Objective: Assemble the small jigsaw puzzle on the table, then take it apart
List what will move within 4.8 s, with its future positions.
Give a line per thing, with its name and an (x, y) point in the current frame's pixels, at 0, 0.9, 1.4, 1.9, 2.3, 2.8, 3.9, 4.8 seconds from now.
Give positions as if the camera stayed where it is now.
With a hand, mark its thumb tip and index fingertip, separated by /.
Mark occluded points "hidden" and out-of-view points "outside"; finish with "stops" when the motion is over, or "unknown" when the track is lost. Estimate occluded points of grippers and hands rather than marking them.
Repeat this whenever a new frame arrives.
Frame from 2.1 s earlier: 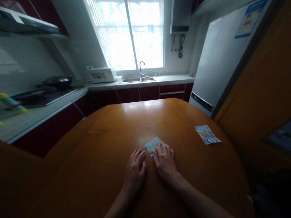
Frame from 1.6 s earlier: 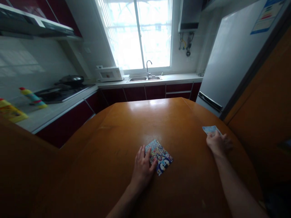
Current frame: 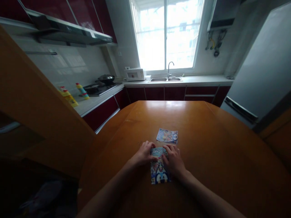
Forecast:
small cartoon jigsaw puzzle: (159, 165) (154, 164) (154, 165) (154, 166) stops
left hand: (157, 159)/(155, 149) (152, 146)/(154, 147) (151, 147)/(152, 148) (151, 146)/(153, 146) (149, 143)/(151, 142) (151, 153)/(151, 153) (149, 144)/(151, 143) (149, 143)/(152, 144)
right hand: (164, 155)/(162, 148) (156, 147)/(154, 148) (158, 148)/(155, 149) (158, 145)/(155, 145) (158, 145)/(155, 144) (159, 148)/(158, 150) (160, 152)/(160, 150) (163, 148)/(162, 147)

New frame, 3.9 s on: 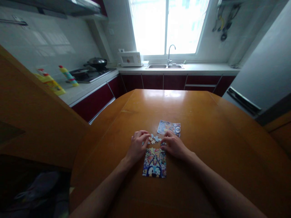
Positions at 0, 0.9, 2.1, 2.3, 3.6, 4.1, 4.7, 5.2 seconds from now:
small cartoon jigsaw puzzle: (155, 163) (155, 163) (155, 163) (155, 163) (154, 164) (155, 165) (166, 169) (168, 171)
left hand: (149, 138)/(152, 137) (150, 137)/(152, 138) (147, 134)/(148, 135) (153, 140)/(153, 138) (151, 158)/(149, 151) (150, 149)/(152, 152) (162, 158)/(165, 153) (165, 162)/(163, 159)
right hand: (162, 146)/(161, 144) (165, 142)/(164, 141) (164, 137)/(162, 139) (162, 137)/(161, 138) (156, 163)/(160, 153) (164, 155)/(161, 155) (171, 155)/(169, 156) (176, 153)/(173, 154)

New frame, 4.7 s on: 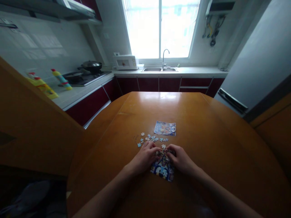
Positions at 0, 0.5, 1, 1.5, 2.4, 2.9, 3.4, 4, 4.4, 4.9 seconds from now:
left hand: (159, 156)/(162, 152) (162, 161)/(160, 157) (160, 149)/(161, 151) (156, 146)/(156, 149) (157, 147)/(158, 146) (164, 153)/(164, 153) (162, 152)/(162, 153) (156, 147)/(158, 148) (154, 146)/(160, 144) (155, 148)/(160, 147)
right hand: (167, 153)/(165, 154) (172, 151)/(169, 152) (166, 151)/(165, 154) (169, 149)/(169, 149) (173, 146)/(170, 142) (164, 154)/(164, 155) (165, 154)/(164, 153) (176, 143)/(175, 141) (175, 154)/(175, 153) (177, 155)/(177, 155)

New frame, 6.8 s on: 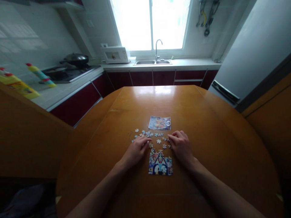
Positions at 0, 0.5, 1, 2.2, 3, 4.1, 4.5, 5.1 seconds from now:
small cartoon jigsaw puzzle: (161, 165) (159, 165) (159, 168) (160, 169) (160, 169) (160, 169) (157, 171) (158, 167)
left hand: (149, 143)/(152, 142) (154, 155)/(152, 156) (155, 156)/(155, 158) (153, 151)/(156, 155) (154, 149)/(156, 147) (150, 147)/(151, 148) (151, 168)/(156, 162) (155, 159)/(155, 165)
right hand: (170, 138)/(167, 140) (162, 155)/(160, 153) (162, 155)/(162, 158) (165, 146)/(163, 149) (160, 149)/(158, 146) (165, 145)/(163, 147) (160, 170)/(160, 163) (162, 158)/(161, 165)

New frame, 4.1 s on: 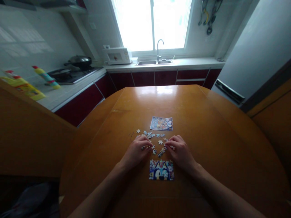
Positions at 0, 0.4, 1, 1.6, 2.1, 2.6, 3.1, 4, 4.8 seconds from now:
small cartoon jigsaw puzzle: (161, 170) (159, 173) (160, 169) (161, 168) (161, 165) (164, 164) stops
left hand: (152, 148)/(153, 149) (153, 169)/(158, 164) (158, 160)/(157, 166) (159, 158)/(159, 158) (160, 155)/(159, 155) (155, 149)/(158, 151) (159, 152)/(161, 152) (157, 150)/(161, 150) (153, 145)/(156, 142)
right hand: (167, 146)/(165, 148) (162, 172)/(162, 165) (164, 160)/(163, 166) (167, 153)/(163, 155) (162, 158)/(160, 159) (165, 152)/(162, 154) (164, 151)/(162, 152) (163, 153)/(159, 152) (168, 147)/(164, 146)

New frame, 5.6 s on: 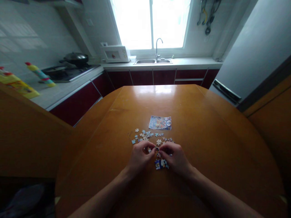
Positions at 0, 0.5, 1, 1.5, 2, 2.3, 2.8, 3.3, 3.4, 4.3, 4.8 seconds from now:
left hand: (155, 148)/(155, 149) (156, 149)/(155, 149) (155, 146)/(154, 146) (150, 143)/(153, 141) (162, 162)/(164, 155) (162, 165)/(165, 158) (161, 155)/(160, 156) (152, 144)/(154, 143) (153, 144)/(155, 141) (157, 153)/(158, 152) (157, 155)/(159, 148)
right hand: (160, 152)/(160, 153) (160, 151)/(158, 152) (162, 147)/(162, 147) (172, 148)/(170, 147) (173, 163)/(172, 159) (171, 155)/(170, 157) (162, 157)/(162, 156) (165, 151)/(162, 152) (164, 153)/(161, 154) (173, 145)/(169, 145) (171, 161)/(167, 159)

